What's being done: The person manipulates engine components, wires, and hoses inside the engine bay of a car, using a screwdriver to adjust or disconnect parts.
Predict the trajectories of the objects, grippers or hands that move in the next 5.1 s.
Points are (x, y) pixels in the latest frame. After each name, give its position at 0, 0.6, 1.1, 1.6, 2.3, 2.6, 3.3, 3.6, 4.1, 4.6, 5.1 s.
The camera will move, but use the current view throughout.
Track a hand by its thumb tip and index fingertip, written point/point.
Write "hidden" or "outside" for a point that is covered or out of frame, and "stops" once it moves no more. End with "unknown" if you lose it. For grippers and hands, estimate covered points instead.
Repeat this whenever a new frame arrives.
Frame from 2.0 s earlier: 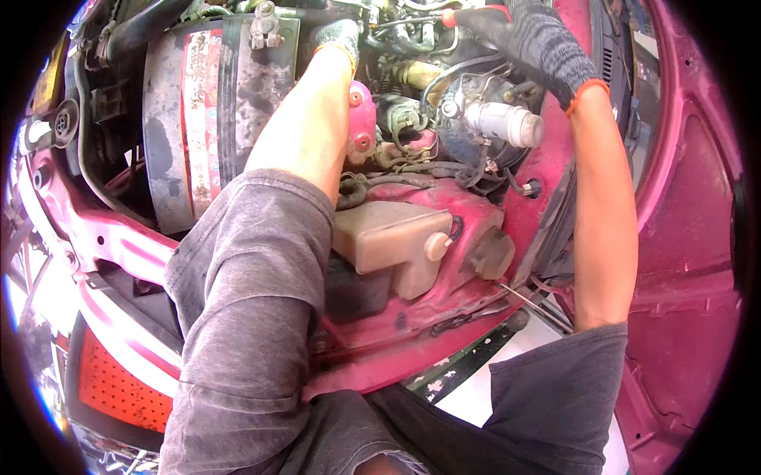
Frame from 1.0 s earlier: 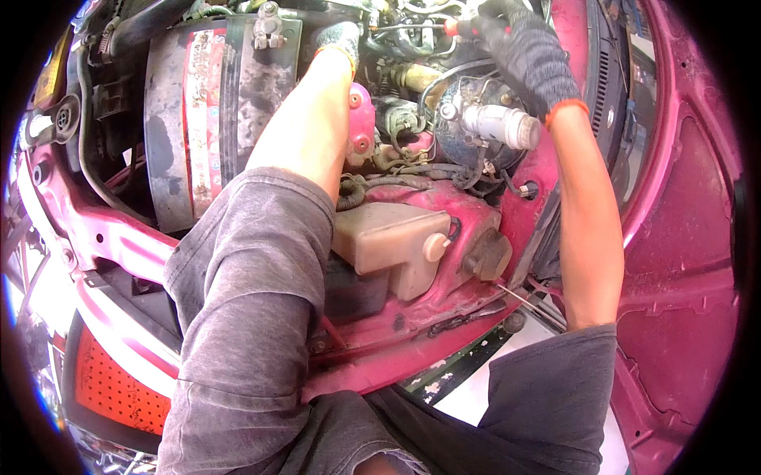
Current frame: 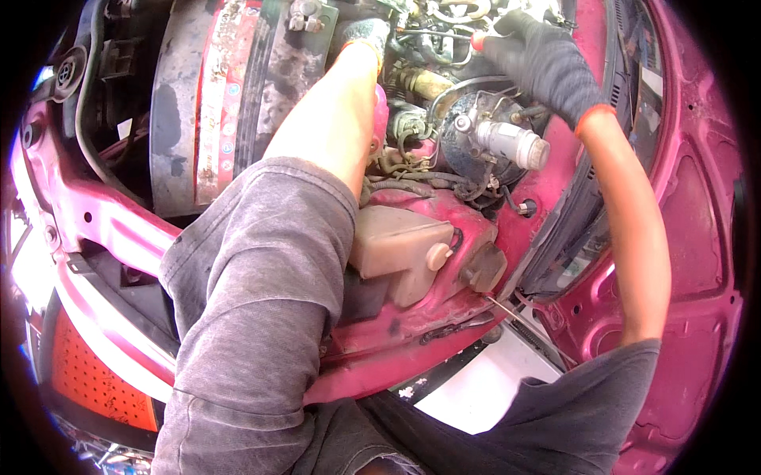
red and black screwdriver: (476, 39) (479, 42) (471, 53) (482, 45) (486, 54) (487, 52) (488, 53) (486, 49) (486, 60) (486, 51) (485, 50)
left hand: (382, 25)/(377, 35) (378, 26)/(374, 35) (377, 28)/(373, 34) (376, 23)/(372, 30) (382, 29)/(377, 37) (373, 30)/(370, 36) (361, 31)/(366, 38) (357, 41)/(363, 45) (348, 47)/(357, 43) (349, 41)/(349, 45) (359, 40)/(363, 43)
right hand: (482, 50)/(504, 39) (486, 44)/(502, 46) (483, 55)/(496, 38) (499, 43)/(495, 38) (507, 64)/(496, 44) (490, 50)/(497, 61) (498, 65)/(502, 51) (504, 75)/(494, 55) (501, 85)/(488, 53) (507, 74)/(493, 52) (501, 72)/(495, 57)

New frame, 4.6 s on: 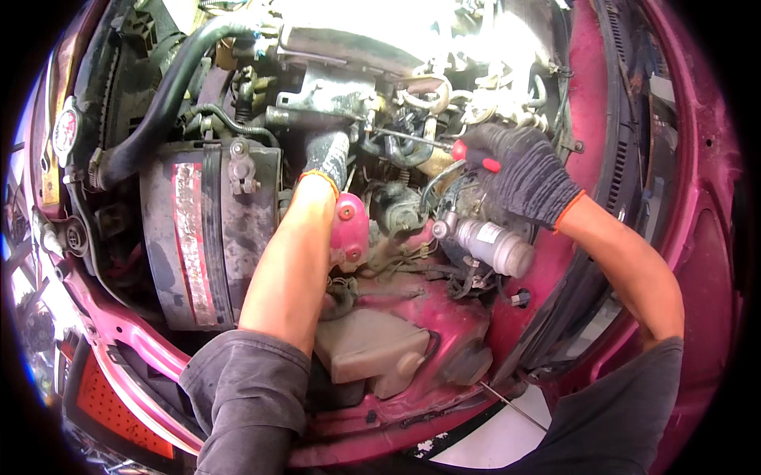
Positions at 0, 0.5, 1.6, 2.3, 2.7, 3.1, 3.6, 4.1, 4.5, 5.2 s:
red and black screwdriver: (454, 148) (454, 146) (456, 151) (336, 313) (197, 244) (157, 258) stops
curved black rubber hose: (407, 158) (407, 158) (407, 158) (407, 158) (407, 158) (407, 158) (395, 143) (394, 147) (392, 149) (380, 143)
left hand: (340, 127)/(342, 130) (346, 130)/(352, 131) (353, 125)/(361, 132) (236, 162)/(254, 133) unknown
right hand: (485, 166)/(468, 141) (478, 164)/(474, 144) (482, 174)/(475, 146) (331, 303)/(338, 295) (195, 256)/(222, 195) (199, 266)/(218, 191) (419, 133)/(404, 136) (408, 137)/(402, 142) (402, 137)/(393, 145) (388, 130)/(380, 144)

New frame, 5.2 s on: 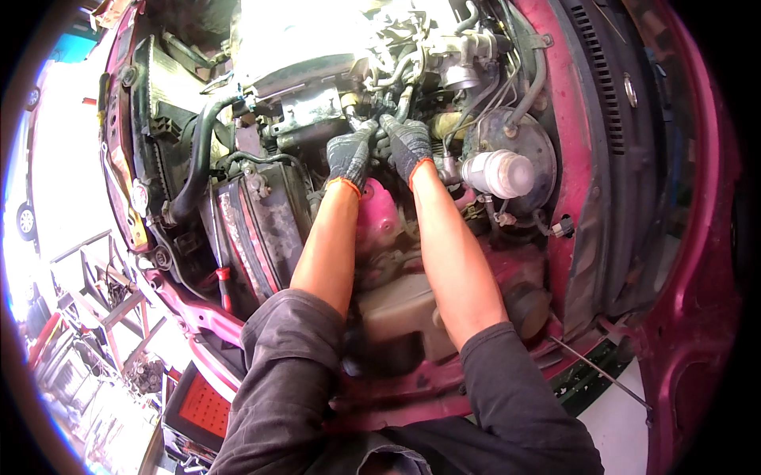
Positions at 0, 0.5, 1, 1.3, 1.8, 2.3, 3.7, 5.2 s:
curved black rubber hose: (378, 128) (385, 128) (386, 130) (386, 131) (382, 130) (378, 124) (412, 123) (412, 118)
left hand: (374, 120)/(379, 134) (379, 126)/(386, 139) (378, 127)/(378, 148) (382, 127)/(372, 149) (375, 120)/(381, 139) (374, 126)/(366, 137) (380, 127)/(384, 131) (385, 116)/(382, 135)
right hand: (384, 116)/(382, 130) (387, 114)/(385, 127) (385, 120)/(384, 139) (387, 121)/(384, 136) (388, 116)/(386, 132) (380, 118)/(376, 133) (440, 99)/(442, 92) (436, 96)/(440, 94)

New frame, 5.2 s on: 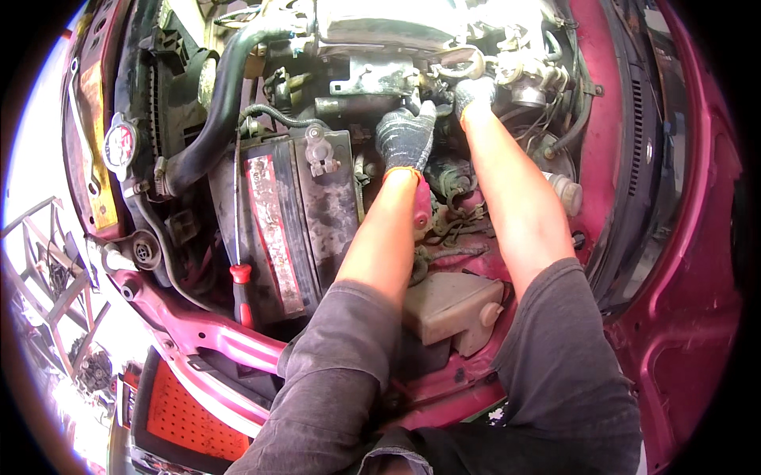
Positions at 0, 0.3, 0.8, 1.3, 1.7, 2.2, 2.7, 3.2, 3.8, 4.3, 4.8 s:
curved black rubber hose: (440, 110) (438, 108) (431, 107) (427, 118) (400, 101) (401, 101) (414, 104) (415, 105) (419, 109) (444, 87) (444, 85)
left hand: (431, 104)/(414, 121) (430, 104)/(411, 118) (439, 107)/(404, 106) (450, 108)/(431, 104) (435, 107)/(408, 100) (406, 100)/(398, 98) (433, 106)/(409, 100) (433, 105)/(411, 102) (436, 112)/(410, 105) (443, 103)/(446, 86) (451, 99)/(437, 84)
right hand: (464, 94)/(466, 93) (466, 100)/(468, 92) (447, 92)/(450, 89) (443, 68)/(438, 65) unknown

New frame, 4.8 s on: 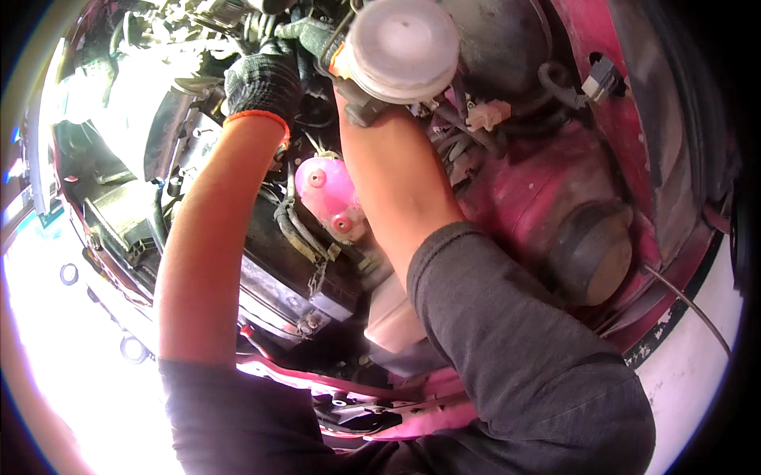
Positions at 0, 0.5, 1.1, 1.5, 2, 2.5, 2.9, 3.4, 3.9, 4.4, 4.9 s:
curved black rubber hose: (283, 50) (283, 53) (281, 51) (283, 49) (293, 72) (302, 92) (309, 87) (297, 93) (295, 92) (316, 79) (311, 81)
left hand: (300, 52)/(283, 53) (297, 76)/(277, 67) (293, 73)/(281, 61) (291, 64)/(282, 52) (331, 321)/(325, 277) (335, 319)/(326, 280) (333, 317)/(324, 274) (339, 315)/(333, 292) (336, 311)/(331, 283) (338, 315)/(334, 285) (340, 317)/(331, 290)

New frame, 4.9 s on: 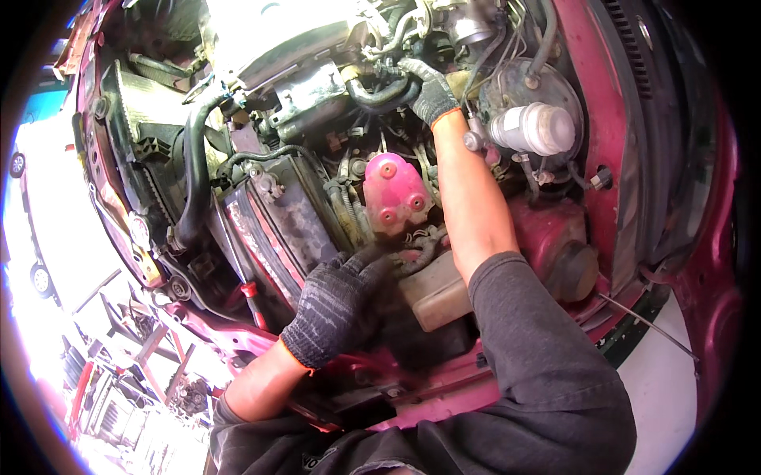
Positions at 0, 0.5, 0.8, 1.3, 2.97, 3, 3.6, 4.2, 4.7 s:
red and black screwdriver: (245, 280) (245, 280) (245, 280) (245, 280) (245, 280) (245, 280) (245, 280) (245, 280) (246, 262)
curved black rubber hose: (388, 95) (392, 93) (392, 92) (394, 93) (384, 83) (385, 83) (378, 80) (386, 84) (392, 86)
left hand: (387, 290)/(388, 262) (385, 291)/(388, 270) (389, 293)/(391, 270) (392, 301)/(400, 273) (370, 115)/(374, 111) (368, 115)/(372, 111) (364, 109)/(364, 104) (360, 112)/(365, 100) (359, 109)/(353, 93)
right hand: (407, 63)/(399, 57) (409, 65)/(397, 60) (406, 66)/(396, 63) (397, 90)/(391, 84) (360, 98)/(371, 86) (360, 97)/(370, 86) (355, 86)/(370, 85) (286, 168)/(293, 155) (250, 298)/(260, 281)

